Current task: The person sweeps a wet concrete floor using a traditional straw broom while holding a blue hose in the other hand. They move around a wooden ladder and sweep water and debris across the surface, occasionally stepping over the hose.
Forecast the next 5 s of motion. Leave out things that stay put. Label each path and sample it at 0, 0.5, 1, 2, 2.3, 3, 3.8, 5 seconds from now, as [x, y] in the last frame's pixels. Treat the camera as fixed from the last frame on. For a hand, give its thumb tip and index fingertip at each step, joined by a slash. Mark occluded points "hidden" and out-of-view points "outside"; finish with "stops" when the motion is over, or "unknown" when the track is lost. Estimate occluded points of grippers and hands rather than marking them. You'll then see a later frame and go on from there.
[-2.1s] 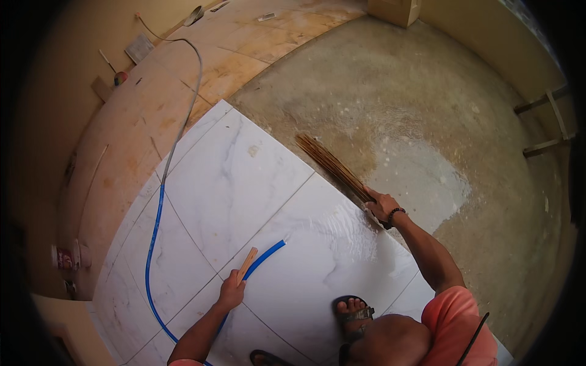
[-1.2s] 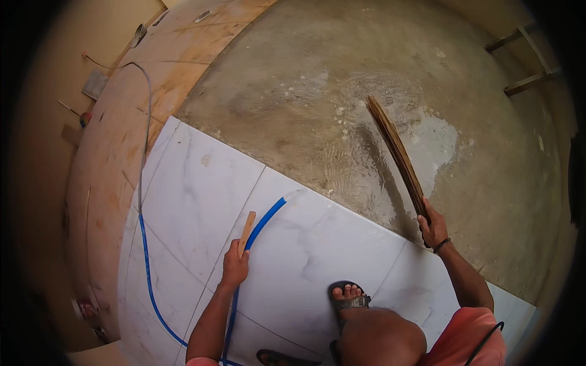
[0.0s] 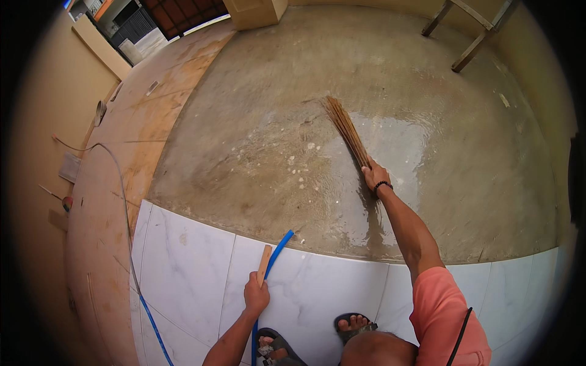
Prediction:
straw broom: [353, 142] [367, 219] [468, 188] [400, 218] [406, 222] [345, 170] [393, 137] [314, 142]
blue water hose: [274, 257] [307, 229] [309, 234] [312, 243] [309, 252] [313, 249] [315, 249] [237, 243]
small flat wooden piece: [264, 264] [289, 246] [289, 250] [291, 259] [289, 262] [291, 264] [294, 267] [231, 242]
left hand: [265, 282]/[259, 276] [283, 262]/[283, 259] [292, 253]/[290, 251] [290, 272]/[284, 265] [283, 277]/[283, 267] [284, 278]/[282, 268] [287, 281]/[283, 272] [234, 265]/[230, 263]
right hand: [364, 169]/[368, 155] [411, 246]/[403, 232] [468, 230]/[479, 213] [441, 254]/[444, 240] [443, 243]/[447, 232] [378, 197]/[379, 182] [406, 166]/[410, 153] [345, 174]/[346, 154]

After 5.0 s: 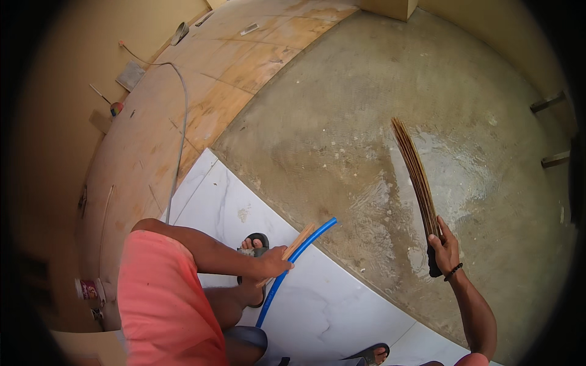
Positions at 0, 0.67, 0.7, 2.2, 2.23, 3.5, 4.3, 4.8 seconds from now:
straw broom: [421, 189] [294, 176] [285, 176] [259, 161] [263, 157] [304, 122] [318, 128] [341, 175]
blue water hose: [303, 246] [265, 213] [265, 212] [250, 190] [251, 189] [249, 190] [289, 183] [322, 192]
small flat wooden piece: [298, 242] [260, 223] [258, 223] [245, 200] [245, 199] [244, 201] [281, 190] [308, 199]
left hand: [292, 267]/[287, 261] [268, 234]/[266, 233] [267, 234]/[265, 233] [254, 204]/[256, 205] [254, 204]/[255, 205] [252, 205]/[255, 206] [280, 203]/[280, 199] [300, 214]/[303, 205]
right hand: [433, 237]/[441, 216] [326, 223]/[325, 202] [319, 223]/[318, 203] [287, 186]/[290, 171] [289, 183]/[292, 168] [300, 149]/[311, 139] [330, 163]/[339, 152] [361, 234]/[370, 216]

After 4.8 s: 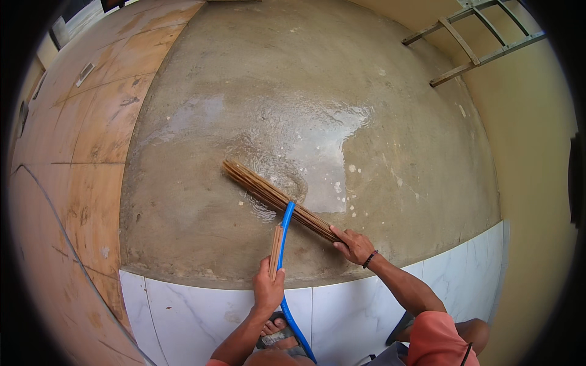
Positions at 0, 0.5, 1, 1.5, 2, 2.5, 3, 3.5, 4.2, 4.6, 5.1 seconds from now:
straw broom: [279, 200] [402, 183] [433, 197] [324, 192] [397, 165] [166, 162] [112, 160] [179, 125] [214, 152] [346, 146] [247, 228]
blue water hose: [284, 233] [323, 231] [334, 238] [289, 225] [266, 245] [241, 240] [227, 244] [217, 244] [235, 206] [253, 203] [249, 219]
small flat wooden piece: [276, 251] [308, 257] [317, 263] [283, 256] [264, 259] [240, 251] [228, 261] [220, 264] [242, 240] [256, 234] [250, 252]
left hand: [282, 270]/[275, 260] [308, 275]/[302, 261] [315, 280]/[311, 266] [288, 276]/[277, 261] [276, 276]/[261, 266] [257, 265]/[243, 259] [243, 271]/[234, 266] [236, 269]/[227, 265] [251, 257]/[237, 244] [260, 253]/[247, 238] [254, 272]/[242, 253]
right hand: [340, 241]/[337, 222] [405, 234]/[413, 219] [429, 228]/[435, 218] [369, 231]/[372, 213] [400, 185]/[391, 184] [210, 208]/[207, 177] [130, 173]/[128, 160] [209, 157]/[208, 137] [260, 201]/[259, 178] [337, 179]/[349, 166] [309, 255]/[307, 233]

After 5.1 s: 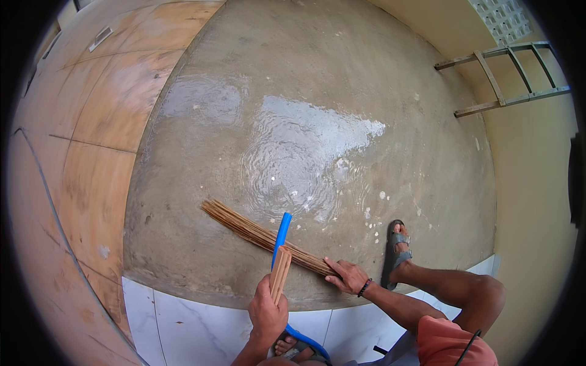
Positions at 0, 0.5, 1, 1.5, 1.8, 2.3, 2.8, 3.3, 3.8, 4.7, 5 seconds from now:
straw broom: [268, 241] [367, 182] [226, 207] [321, 111] [318, 126] [290, 113] [250, 108] [255, 85] [301, 62] [126, 129] [161, 87]
blue water hose: [280, 240] [266, 243] [216, 246] [212, 206] [220, 193] [210, 164] [224, 117] [225, 119] [200, 108] [195, 151] [180, 160]
small flat wooden piece: [279, 274] [265, 262] [215, 259] [210, 214] [217, 202] [206, 177] [217, 124] [219, 127] [192, 118] [191, 162] [179, 172]
left hand: [282, 294]/[270, 274] [277, 281]/[262, 269] [242, 267]/[229, 262] [231, 232]/[218, 223] [237, 221]/[224, 211] [220, 202]/[205, 190] [228, 152]/[213, 140] [230, 150]/[216, 140] [211, 134]/[196, 129] [199, 183]/[181, 169] [194, 188]/[171, 181]
right hand: [330, 275]/[330, 253] [372, 242]/[380, 223] [300, 237]/[290, 212] [347, 157]/[350, 135] [373, 173]/[368, 144] [327, 152]/[326, 134] [307, 121]/[297, 108] [305, 103]/[297, 91] [324, 88]/[324, 78] [183, 119]/[166, 111] [201, 97]/[195, 86]

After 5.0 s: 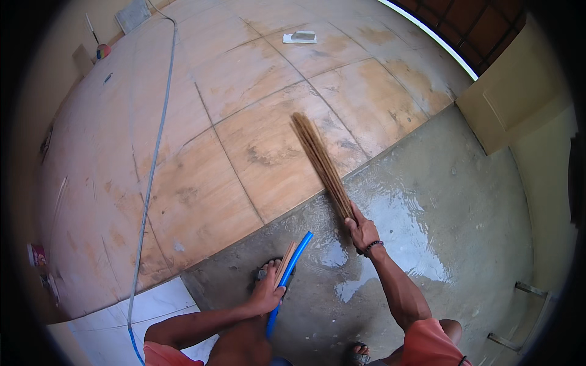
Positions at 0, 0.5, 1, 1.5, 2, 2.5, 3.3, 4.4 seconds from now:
straw broom: [328, 174] [351, 186] [421, 222] [311, 146] [427, 211] [417, 211] [409, 202] [425, 214]
blue water hose: [293, 262] [298, 258] [298, 255] [322, 264] [306, 273] stops
small flat wooden piece: [285, 264] [290, 259] [289, 258] [316, 261] [304, 200] [335, 172] [299, 193] [324, 195]
left hand: [285, 287]/[274, 262] [288, 285]/[281, 264] [291, 281]/[284, 265] [307, 284]/[305, 268] [293, 220]/[293, 196] [321, 186]/[324, 169] [292, 197]/[283, 196] [321, 211]/[310, 198]
right hand: [349, 222]/[353, 203] [361, 248]/[373, 229] [400, 257]/[414, 247] [331, 185]/[337, 170] [410, 237]/[419, 231] [402, 245]/[413, 237] [396, 242]/[407, 232] [404, 254]/[416, 246]

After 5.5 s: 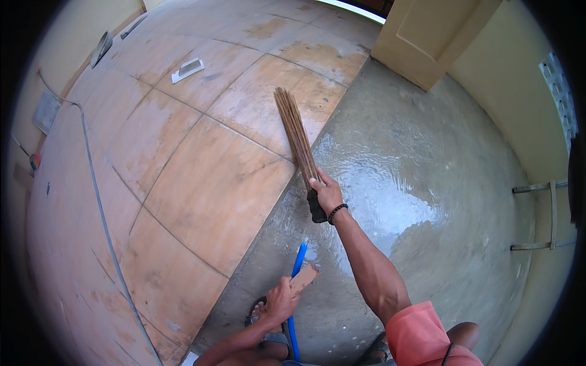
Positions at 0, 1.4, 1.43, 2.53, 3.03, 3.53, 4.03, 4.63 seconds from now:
straw broom: [301, 149] [330, 88] [347, 92] [403, 127] [449, 183] [355, 222] [445, 253] [436, 208]
blue water hose: [299, 262] [316, 253] [317, 253] [303, 249] [308, 248] [293, 264] [326, 254] [346, 257]
small flat wooden piece: [302, 279] [318, 267] [318, 268] [302, 265] [306, 264] [281, 284] [317, 271] [330, 270]
left hand: [296, 293]/[288, 280] [306, 281]/[302, 267] [306, 282]/[302, 268] [292, 277]/[288, 263] [295, 275]/[293, 260] [278, 288]/[278, 272] [302, 280]/[306, 263] [318, 278]/[326, 264]
right hand: [316, 184]/[326, 170] [331, 112]/[341, 101] [344, 114]/[355, 106] [388, 130]/[400, 130] [438, 195]/[448, 193] [354, 294]/[370, 276] [423, 276]/[436, 269] [427, 239]/[436, 232]

